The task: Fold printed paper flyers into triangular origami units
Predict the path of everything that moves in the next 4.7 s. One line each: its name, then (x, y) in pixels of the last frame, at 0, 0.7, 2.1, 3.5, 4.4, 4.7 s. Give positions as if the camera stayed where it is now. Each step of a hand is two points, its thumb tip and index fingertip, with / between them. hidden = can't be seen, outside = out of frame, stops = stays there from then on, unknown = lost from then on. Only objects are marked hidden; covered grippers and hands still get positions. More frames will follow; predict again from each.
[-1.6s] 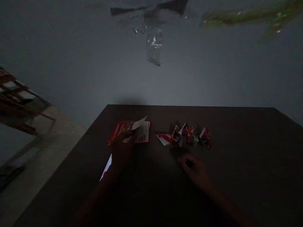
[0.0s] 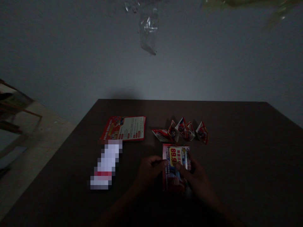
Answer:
colorful printed paper flyer: (176, 168) (177, 169) (175, 173) (174, 175) stops
left hand: (168, 162)/(167, 165) (169, 161)/(169, 168) (164, 165)/(163, 168) (163, 164)/(160, 165) (165, 167)/(167, 165) (167, 169)/(168, 166)
right hand: (177, 162)/(177, 156) (180, 161)/(183, 156) (177, 165)/(184, 149) (178, 166)/(184, 152) stops

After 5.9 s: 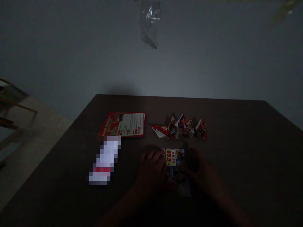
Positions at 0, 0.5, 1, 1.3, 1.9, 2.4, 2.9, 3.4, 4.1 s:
left hand: (165, 165)/(168, 163) (165, 167)/(168, 164) (165, 168)/(167, 166) (165, 169)/(167, 166) (168, 174)/(172, 169) (169, 172)/(172, 168) (167, 170)/(169, 166) (172, 169)/(175, 163) (177, 184)/(177, 165)
right hand: (184, 165)/(189, 149) (192, 166)/(191, 159) (185, 172)/(184, 170) (185, 172)/(185, 171) (185, 174)/(183, 165) (188, 187)/(184, 152) (188, 185)/(186, 157) (187, 177)/(183, 161) (190, 203)/(184, 156)

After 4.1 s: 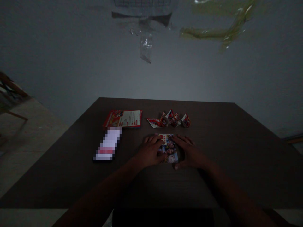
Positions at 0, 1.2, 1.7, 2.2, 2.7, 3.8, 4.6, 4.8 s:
colorful printed paper flyer: (168, 149) (169, 144) (176, 136) (174, 139) (179, 140) (169, 152) (169, 155) (170, 156)
left hand: (166, 157)/(166, 144) (163, 144)/(165, 146) (165, 146)/(165, 140) (167, 145)/(170, 155) (161, 139)/(163, 151) (167, 143)/(166, 147) stops
right hand: (176, 170)/(172, 137) (177, 150)/(174, 145) (184, 143)/(181, 143) (182, 144)/(180, 151) (188, 139)/(185, 149) (176, 145)/(175, 144) stops

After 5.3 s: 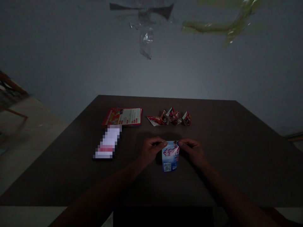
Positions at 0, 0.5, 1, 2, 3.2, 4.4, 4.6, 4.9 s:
colorful printed paper flyer: (170, 156) (171, 161) (171, 161) (170, 164) (168, 155) (165, 150) (164, 148) (164, 147)
left hand: (167, 144)/(167, 147) (169, 146)/(168, 148) (169, 145)/(168, 148) (170, 146)/(171, 148) (165, 140)/(165, 143) (161, 135)/(161, 137) stops
right hand: (178, 143)/(177, 144) (176, 144)/(177, 147) (176, 145)/(176, 148) (170, 151)/(171, 155) (171, 150)/(173, 155) (174, 147)/(176, 151) (174, 146)/(177, 152) (176, 144)/(178, 150)

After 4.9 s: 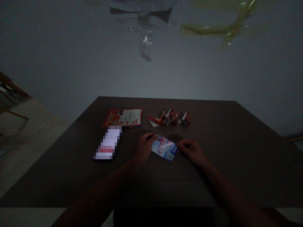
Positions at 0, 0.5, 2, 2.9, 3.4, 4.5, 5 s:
colorful printed paper flyer: (164, 148) (165, 144) (171, 145) (171, 145) (164, 142) (165, 141) (166, 137)
left hand: (159, 136)/(159, 137) (154, 138)/(158, 133) (159, 143)/(161, 138) (160, 147)/(162, 140) (157, 140)/(154, 143) (157, 144)/(160, 143) (156, 143)/(159, 141)
right hand: (176, 144)/(178, 150) (173, 137)/(175, 141) (174, 135)/(177, 140) (173, 131)/(176, 139) (172, 146)/(171, 139) (165, 150)/(161, 146) (166, 146)/(162, 146)

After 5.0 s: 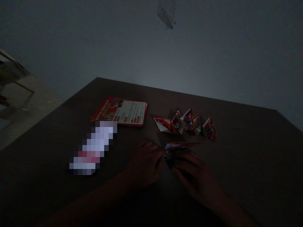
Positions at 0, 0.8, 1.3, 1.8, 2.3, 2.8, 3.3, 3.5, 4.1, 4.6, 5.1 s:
colorful printed paper flyer: (178, 153) (177, 151) (177, 148) (176, 147) (176, 149) (175, 148) (175, 147) stops
left hand: (161, 160)/(166, 155) (176, 182)/(181, 162) (179, 184)/(179, 157) (178, 181)/(176, 154) (165, 154)/(167, 153) (165, 153)/(164, 154) (174, 174)/(176, 159) (178, 180)/(178, 159) (177, 181)/(177, 158) stops
right hand: (176, 170)/(171, 168) (180, 155)/(179, 159) (180, 152)/(179, 156) (180, 151)/(180, 156) (180, 154)/(180, 157) (180, 154)/(180, 158) (180, 152)/(180, 156) stops

